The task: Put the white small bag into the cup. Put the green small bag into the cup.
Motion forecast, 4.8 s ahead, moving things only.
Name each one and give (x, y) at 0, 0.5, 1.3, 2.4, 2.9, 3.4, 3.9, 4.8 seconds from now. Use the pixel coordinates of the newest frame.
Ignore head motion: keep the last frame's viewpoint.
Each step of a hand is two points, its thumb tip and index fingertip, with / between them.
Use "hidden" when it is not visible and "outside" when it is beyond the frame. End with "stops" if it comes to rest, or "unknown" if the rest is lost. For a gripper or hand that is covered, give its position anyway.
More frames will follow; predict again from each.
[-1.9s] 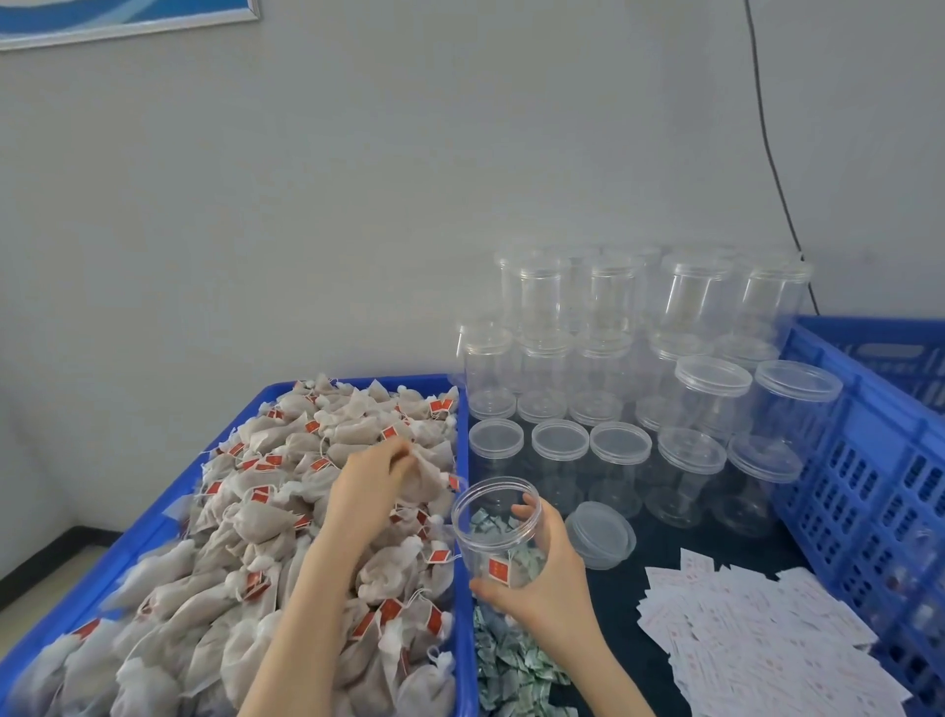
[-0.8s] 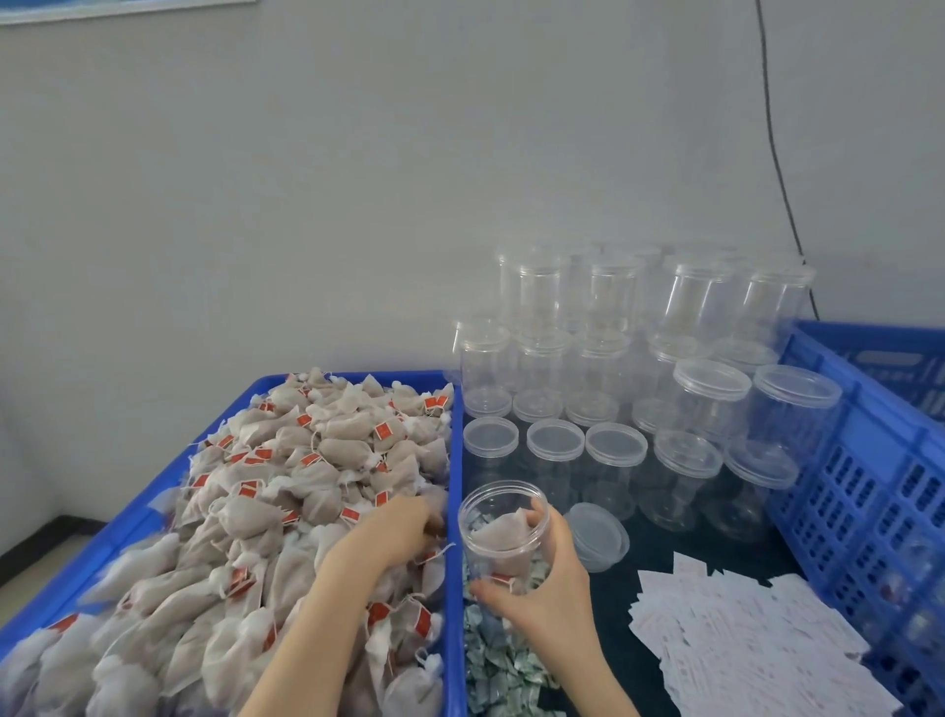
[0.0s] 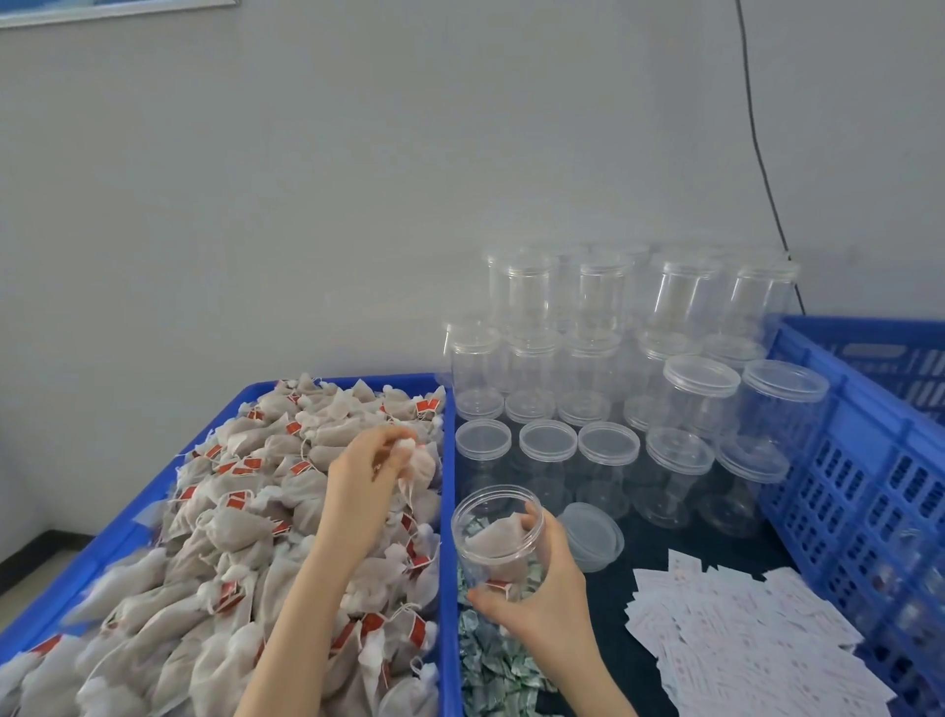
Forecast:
clear plastic cup: (499, 543) (493, 542) (509, 529) (503, 534) (502, 540) (505, 542) (530, 535) (628, 545)
white small bag with red tag: (416, 464) (494, 532) (513, 537) hidden hidden hidden hidden hidden
white small bag with red tag: hidden hidden (423, 544) (504, 536) (505, 540) (506, 543) hidden hidden
white small bag with red tag: hidden hidden hidden hidden (416, 497) (431, 490) (533, 536) (633, 544)
left hand: (405, 442)/(415, 433) (494, 527)/(495, 519) (424, 553)/(424, 553) (408, 470)/(429, 466) (426, 518)/(422, 503) (429, 461)/(438, 462) (540, 512)/(544, 510) (538, 613)/(524, 587)
right hand: (463, 609)/(513, 506) (453, 602)/(506, 498) (474, 581)/(523, 488) (469, 590)/(512, 496) (470, 594)/(506, 508) (470, 602)/(517, 504) (485, 586)/(541, 490) (586, 586)/(642, 507)

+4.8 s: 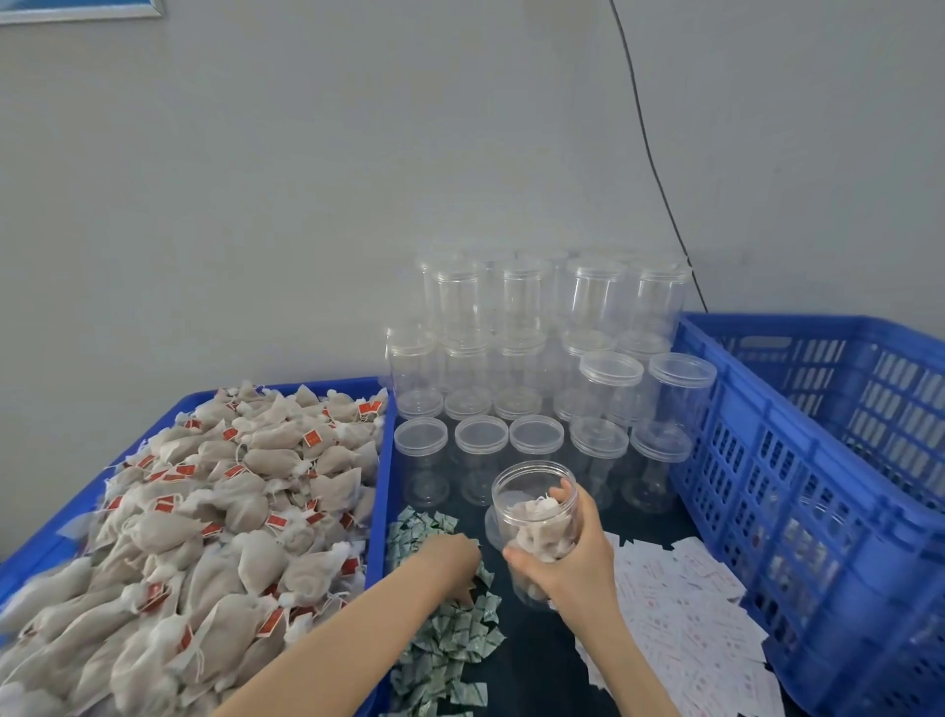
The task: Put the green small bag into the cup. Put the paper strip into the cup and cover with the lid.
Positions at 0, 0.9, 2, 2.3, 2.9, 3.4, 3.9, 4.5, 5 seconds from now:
clear plastic cup: (536, 520) (576, 546) (647, 525) (642, 528) (648, 524) (637, 518) (619, 513) (618, 499) (592, 471)
white small bag with red tag: (540, 519) (579, 543) (652, 520) (648, 523) (654, 522) (645, 515) hidden hidden hidden
small green sachet: (474, 569) (569, 518) (626, 513) (621, 518) (626, 516) hidden hidden hidden hidden
white printed paper strip: hidden hidden hidden (591, 570) (596, 564) (592, 436) (617, 500) (624, 487) hidden
left hand: (467, 593)/(456, 571) (572, 512)/(576, 512) (609, 584)/(607, 573) (601, 587)/(599, 567) (594, 560)/(596, 582) (580, 450)/(575, 420) (605, 501)/(604, 474) (614, 466)/(604, 414) (629, 468)/(550, 384)
right hand: (500, 560)/(548, 486) (540, 593)/(578, 506) (603, 554)/(660, 489) (602, 561)/(654, 490) (604, 561)/(661, 491) (599, 551)/(654, 484) (581, 553)/(631, 478) (584, 534)/(623, 467) (582, 454)/(600, 405)

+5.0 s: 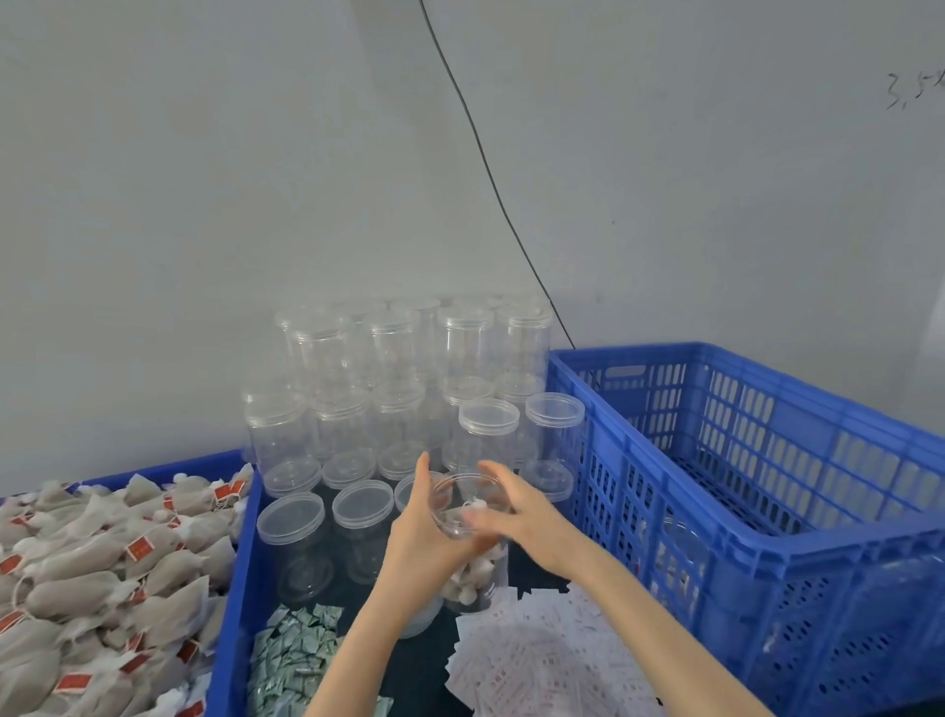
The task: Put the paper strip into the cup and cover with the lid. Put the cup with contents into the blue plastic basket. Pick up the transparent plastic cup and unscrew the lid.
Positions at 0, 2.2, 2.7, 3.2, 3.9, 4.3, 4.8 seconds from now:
clear plastic cup: (487, 445) (487, 445) (487, 445) (487, 445) (486, 442) (487, 448) (457, 443)
translucent screw lid: (489, 415) (489, 415) (489, 415) (489, 415) (488, 410) (486, 416) (452, 389)
left hand: (505, 530)/(423, 447) (467, 465)/(483, 453) (471, 463)/(487, 451) (475, 459)/(488, 447) (517, 435)/(456, 394) (510, 437)/(457, 408) (461, 420)/(421, 379)

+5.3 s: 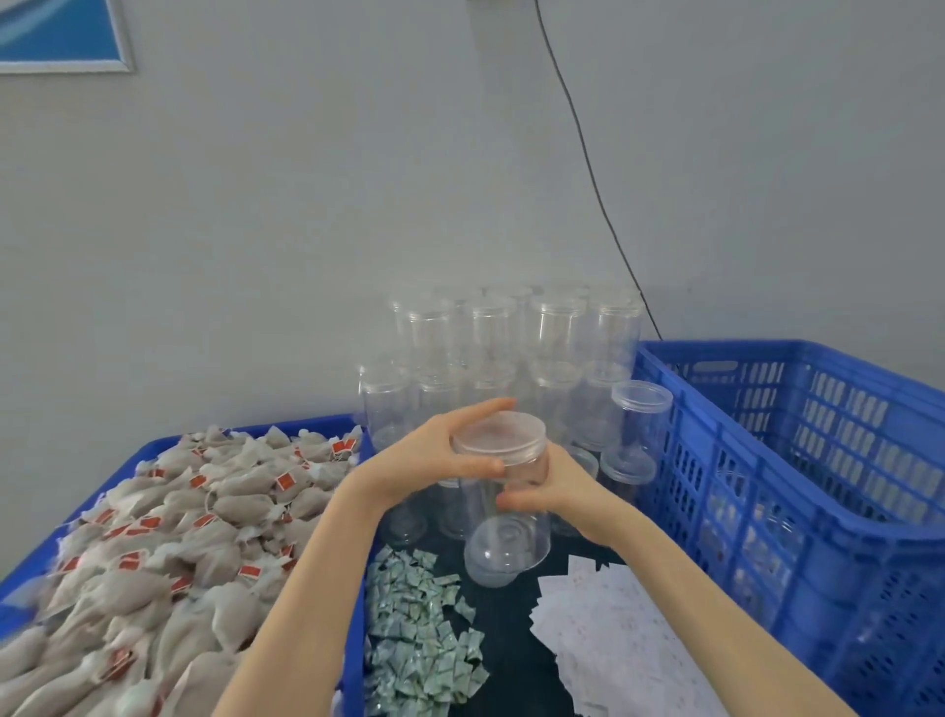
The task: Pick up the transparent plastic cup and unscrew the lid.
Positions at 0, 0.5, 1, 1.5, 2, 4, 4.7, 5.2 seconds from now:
clear plastic cup: (505, 500) (511, 509) (503, 547) (524, 518) (502, 530) (527, 516) (536, 520) (544, 518)
translucent screw lid: (499, 436) (510, 458) (508, 484) (526, 468) (504, 466) (494, 480) (501, 504) (492, 510)
left hand: (513, 464)/(516, 394) (552, 464)/(504, 422) (521, 518)/(520, 435) (548, 509)/(505, 438) (533, 484)/(498, 419) (530, 478)/(444, 426) (533, 497)/(496, 436) (491, 481)/(476, 478)
right hand: (490, 502)/(478, 431) (493, 482)/(496, 455) (499, 557)/(486, 483) (500, 517)/(522, 474) (471, 522)/(474, 475) (481, 523)/(515, 464) (505, 551)/(527, 479) (499, 544)/(521, 479)

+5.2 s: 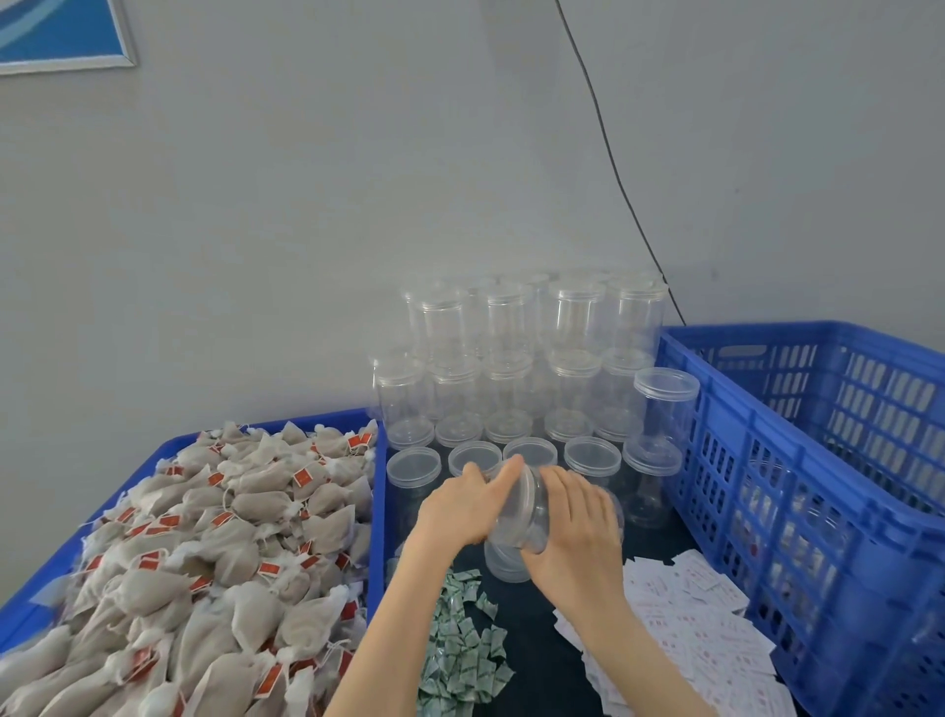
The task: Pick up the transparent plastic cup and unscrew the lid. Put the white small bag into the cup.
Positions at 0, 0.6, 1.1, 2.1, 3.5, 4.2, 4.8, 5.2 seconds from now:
clear plastic cup: (569, 513) (574, 513) (584, 505) (642, 536) (436, 572) (413, 580) (418, 572) (430, 578)
translucent screw lid: (514, 506) (515, 506) (509, 517) (570, 532) (553, 542) stops
white small bag with red tag: hidden hidden hidden hidden (327, 505) (351, 473) (425, 592) (439, 596)
left hand: (512, 475)/(496, 472) (517, 465)/(499, 468) (502, 491)/(509, 458) (563, 528)/(546, 518) (334, 538)/(334, 503) (353, 472)/(335, 451) (365, 517)/(382, 507) (344, 612)/(358, 587)
right hand: (521, 540)/(542, 473) (531, 540)/(548, 473) (540, 538)/(592, 477) (603, 556)/(662, 505) (405, 616)/(441, 531) (382, 626)/(418, 537) (389, 611)/(423, 527) (397, 618)/(432, 538)

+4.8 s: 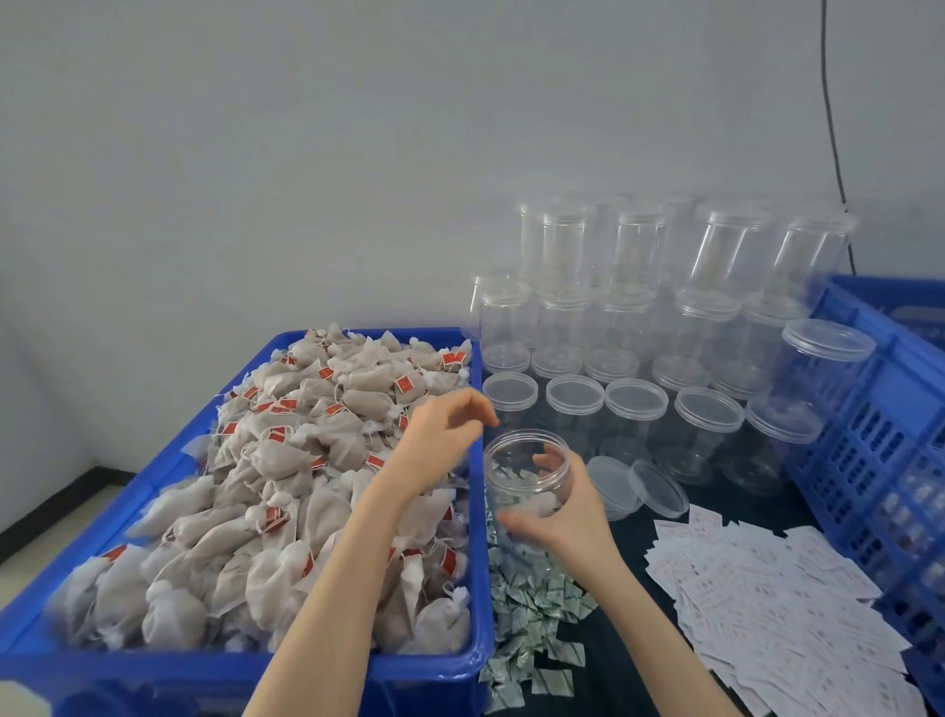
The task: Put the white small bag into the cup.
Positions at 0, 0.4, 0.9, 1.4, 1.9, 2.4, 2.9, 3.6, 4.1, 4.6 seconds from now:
white small bag with red tag: hidden (442, 491) (465, 414) (542, 518) (548, 518) (542, 517) hidden hidden hidden hidden
white small bag with red tag: hidden hidden hidden hidden (446, 487) (513, 408) (535, 522) (531, 523) (530, 524) hidden
white small bag with red tag: hidden hidden hidden hidden hidden hidden (454, 451) (452, 449) (493, 389) (532, 501)
left hand: (475, 428)/(496, 421) (444, 512)/(455, 492) (454, 381)/(457, 370) (502, 438)/(513, 435) (447, 478)/(457, 481) (505, 404)/(517, 393) (443, 443)/(449, 438) (437, 431)/(443, 431) (479, 393)/(484, 380) (444, 436)/(456, 431)
right hand: (501, 520)/(532, 448) (500, 528)/(538, 460) (495, 542)/(530, 465) (495, 541)/(530, 465) (499, 541)/(537, 471) (493, 539)/(528, 465) (498, 542)/(534, 467) stops

